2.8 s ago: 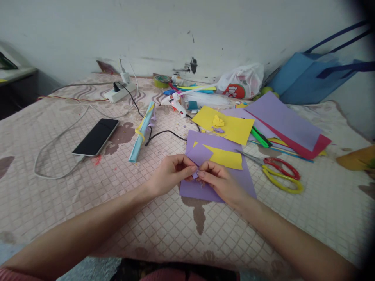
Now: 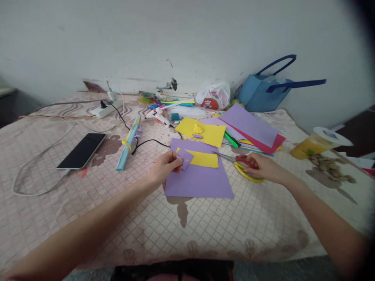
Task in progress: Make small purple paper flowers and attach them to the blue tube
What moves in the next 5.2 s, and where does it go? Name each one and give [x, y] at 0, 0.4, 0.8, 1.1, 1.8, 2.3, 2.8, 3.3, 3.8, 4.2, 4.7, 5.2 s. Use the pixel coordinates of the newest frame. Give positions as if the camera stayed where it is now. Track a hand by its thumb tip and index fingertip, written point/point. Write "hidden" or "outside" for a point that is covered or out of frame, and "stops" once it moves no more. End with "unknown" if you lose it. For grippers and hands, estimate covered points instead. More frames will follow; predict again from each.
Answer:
small folded purple paper piece: [179, 162] [183, 157] [190, 148] [192, 144] [193, 147] [194, 147] [195, 147] [195, 148] [191, 152] [190, 154] [188, 157] [185, 158]
scissors with red and yellow handles: [241, 163] [250, 158] [215, 176] [208, 179] [206, 177] [207, 177] [207, 177] [207, 177] [211, 181] [213, 183] [217, 185] [216, 186]
left hand: [187, 160]/[182, 163] [187, 156]/[182, 157] [190, 145]/[186, 149] [192, 143]/[187, 148] [194, 146]/[189, 150] [195, 146]/[189, 151] [195, 147]/[190, 151] [195, 147]/[189, 152] [194, 151]/[187, 155] [193, 153]/[186, 157] [191, 158]/[187, 161] [189, 159]/[187, 160]
right hand: [244, 170]/[250, 164] [248, 168]/[246, 163] [204, 181]/[209, 179] [198, 182]/[201, 180] [196, 178]/[201, 180] [197, 177]/[201, 180] [198, 177]/[202, 180] [197, 179]/[204, 182] [201, 184]/[208, 186] [203, 186]/[212, 189] [209, 190]/[217, 191] [208, 192]/[217, 195]

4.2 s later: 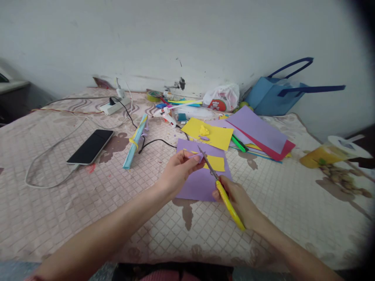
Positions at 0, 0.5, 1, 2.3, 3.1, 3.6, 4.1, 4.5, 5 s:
small folded purple paper piece: [199, 157] [197, 161] [194, 160] [193, 159] [182, 165] [183, 168] [181, 165] [187, 164] [186, 167]
scissors with red and yellow handles: [221, 188] [225, 190] [224, 191] [223, 190] [249, 172] [252, 170] stops
left hand: [202, 157]/[196, 160] [201, 162]/[196, 164] [197, 162]/[195, 163] [195, 161]/[191, 160] [189, 166]/[184, 166] [187, 171]/[184, 169] [186, 166]/[182, 167] stops
right hand: [210, 190]/[219, 194] [215, 194]/[224, 196] [214, 196]/[223, 199] [213, 195]/[220, 200] [242, 172]/[248, 169] [215, 172]/[213, 170] [196, 146]/[192, 143] [189, 162]/[189, 166] [188, 165]/[190, 168]

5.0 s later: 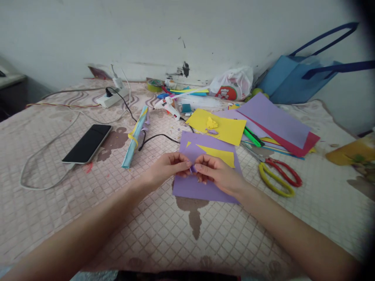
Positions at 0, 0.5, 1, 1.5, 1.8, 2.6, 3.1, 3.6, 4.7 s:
right hand: [195, 166]/[197, 168] [196, 167]/[196, 161] [193, 168]/[200, 175] [197, 163]/[198, 177] [192, 171]/[197, 177] [198, 169]/[196, 163] [197, 172]/[193, 172] stops

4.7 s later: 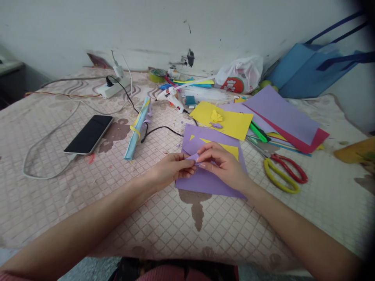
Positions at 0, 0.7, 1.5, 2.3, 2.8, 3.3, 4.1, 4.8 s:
small folded purple paper piece: [194, 158] [192, 159] [192, 173] [191, 171] stops
left hand: [198, 162]/[196, 165] [194, 164]/[195, 166] [182, 182]/[194, 176] [181, 179]/[192, 176] [182, 179]/[192, 177] [181, 178]/[191, 176] [181, 179]/[192, 176] [184, 182]/[189, 182]
right hand: [200, 164]/[198, 164] [200, 166]/[198, 166] [199, 176]/[193, 178] [197, 174]/[194, 177] [195, 169]/[195, 173] [196, 170]/[195, 173] [196, 170]/[196, 171] [197, 168]/[195, 165]

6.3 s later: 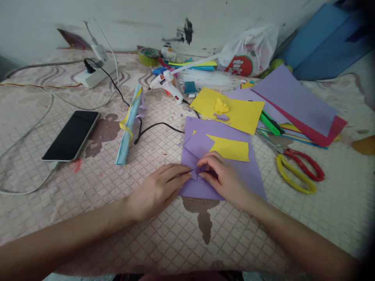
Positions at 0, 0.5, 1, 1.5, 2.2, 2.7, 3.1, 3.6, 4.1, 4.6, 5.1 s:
small folded purple paper piece: [195, 173] [197, 179] [200, 180] [199, 180] [201, 178] stops
left hand: [182, 188]/[195, 178] [191, 185]/[198, 184] [196, 184]/[202, 182] [197, 185]/[203, 181] [198, 187]/[200, 185] [200, 189]/[204, 187] [198, 186]/[203, 186] [199, 179]/[198, 182] [197, 178]/[197, 180] [195, 178]/[195, 180] [194, 177]/[195, 175]

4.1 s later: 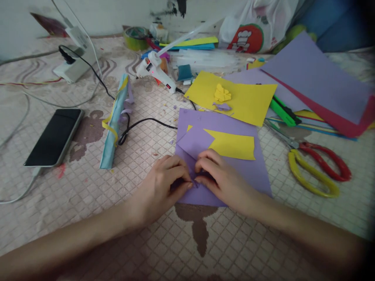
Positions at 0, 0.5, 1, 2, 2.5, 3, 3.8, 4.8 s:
left hand: [191, 183]/[191, 185] [189, 182]/[189, 185] [189, 181]/[189, 179] [191, 182]/[192, 183] [188, 181]/[189, 183] [188, 180]/[191, 181] [183, 213]/[198, 206] [182, 217]/[196, 203]

